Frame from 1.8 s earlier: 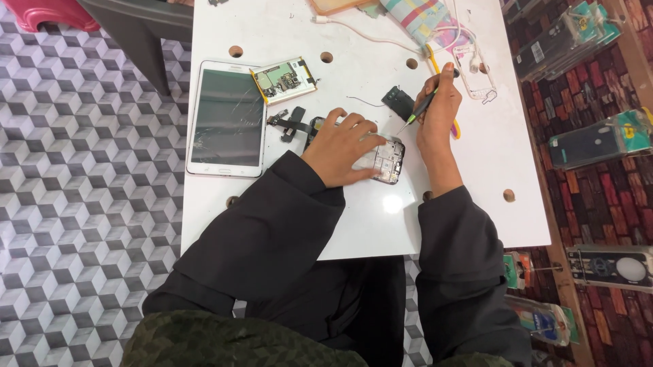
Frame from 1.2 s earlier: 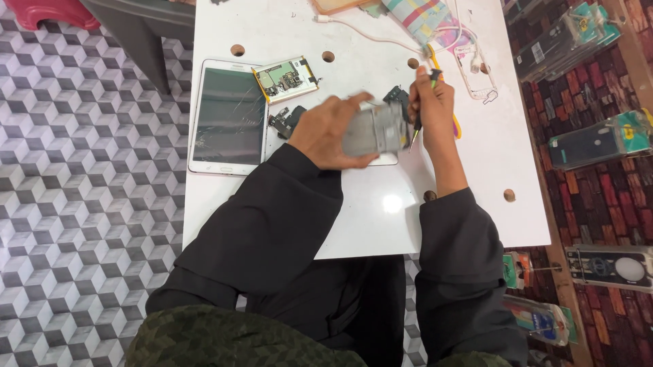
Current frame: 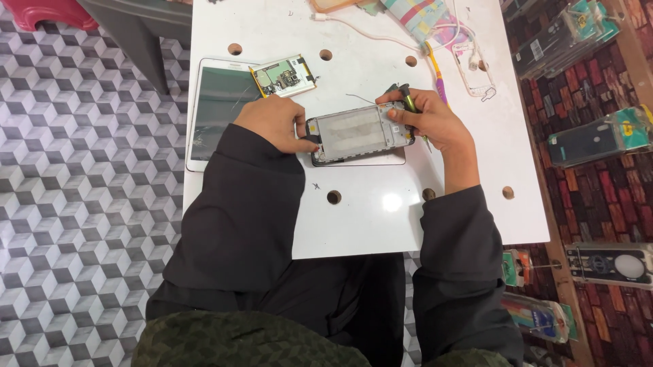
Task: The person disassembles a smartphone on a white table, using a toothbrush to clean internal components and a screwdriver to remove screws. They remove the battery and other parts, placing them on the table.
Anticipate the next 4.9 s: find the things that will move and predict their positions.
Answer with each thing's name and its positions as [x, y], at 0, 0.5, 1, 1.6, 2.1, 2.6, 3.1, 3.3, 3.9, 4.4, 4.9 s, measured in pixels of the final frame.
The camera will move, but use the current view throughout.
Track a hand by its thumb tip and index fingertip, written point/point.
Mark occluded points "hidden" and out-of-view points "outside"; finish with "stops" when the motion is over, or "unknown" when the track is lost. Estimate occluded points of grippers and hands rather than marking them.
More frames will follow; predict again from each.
gray phone midframe with flex cable: [359, 134] [361, 131] [363, 133] [354, 137] [348, 139] [345, 134] [346, 127] [346, 130] [339, 135] [335, 134] [334, 133]
green and black screwdriver: [411, 106] [412, 104] [412, 103] [399, 115] [381, 122] [383, 109] [386, 105] [386, 107] [375, 107] [370, 107] [370, 107]
left hand: [316, 148]/[295, 134] [342, 133]/[323, 121] [334, 119]/[326, 119] [332, 123]/[322, 122] [335, 127]/[325, 118] [288, 121]/[306, 107] [289, 123]/[316, 83] [290, 123]/[315, 82] [289, 111]/[304, 96] [282, 122]/[299, 110] [281, 127]/[301, 108]
right hand: [385, 114]/[380, 103] [391, 107]/[384, 102] [390, 118]/[389, 108] [381, 150]/[380, 122] [375, 171]/[359, 118] [373, 165]/[365, 96] [375, 153]/[370, 90] [376, 156]/[369, 96] [369, 164]/[361, 98] [363, 164]/[356, 94] [363, 164]/[356, 95]

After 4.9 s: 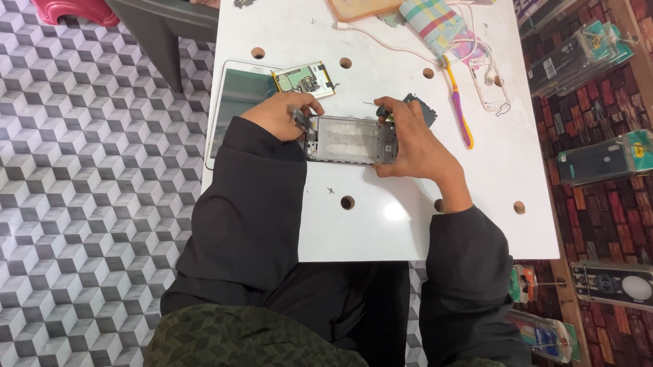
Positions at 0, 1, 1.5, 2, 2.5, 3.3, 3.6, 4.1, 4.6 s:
gray phone midframe with flex cable: [351, 140] [359, 138] [371, 137] [373, 138] [376, 137] [378, 141] [376, 149] [375, 154] [380, 143]
green and black screwdriver: [389, 116] [398, 115] [398, 122] [390, 124] [394, 124] [391, 129] [389, 133] [385, 139] [390, 130]
left hand: [299, 130]/[319, 113] [307, 137]/[333, 113] [335, 138]/[349, 116] [327, 132]/[355, 105] [337, 148]/[353, 129] [346, 133]/[349, 128] [348, 134]/[350, 128] [348, 133]/[347, 127] [334, 130]/[326, 121]
right hand: [378, 171]/[376, 104] [386, 166]/[384, 106] [388, 173]/[378, 118] [381, 173]/[370, 115] [385, 170]/[375, 113] [383, 172]/[372, 117] [378, 169]/[372, 128] [376, 184]/[366, 132] [378, 169]/[370, 121]

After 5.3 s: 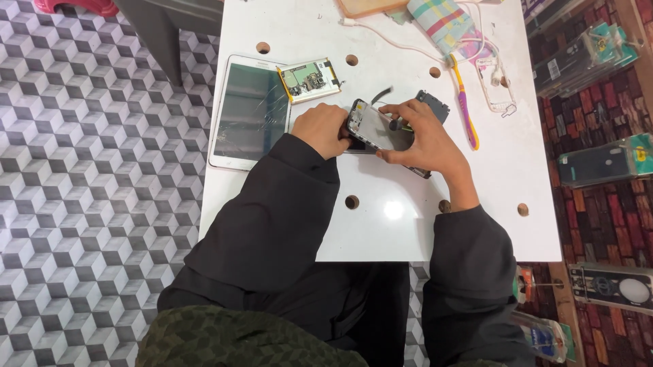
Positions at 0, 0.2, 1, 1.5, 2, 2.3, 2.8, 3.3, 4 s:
flat phone display panel: [365, 149] [367, 148] [380, 166] stops
left hand: [345, 143]/[339, 136] [343, 134]/[341, 128] [352, 130]/[354, 116] [352, 131]/[361, 104] [351, 128]/[363, 103] [353, 129]/[361, 106] [346, 129]/[365, 94] [338, 125]/[359, 87] [335, 119]/[361, 90]
right hand: [382, 159]/[383, 113] [384, 159]/[383, 114] [379, 163]/[399, 116] [381, 158]/[404, 111] [381, 157]/[405, 110] [381, 158]/[404, 111] [376, 161]/[395, 114] stops

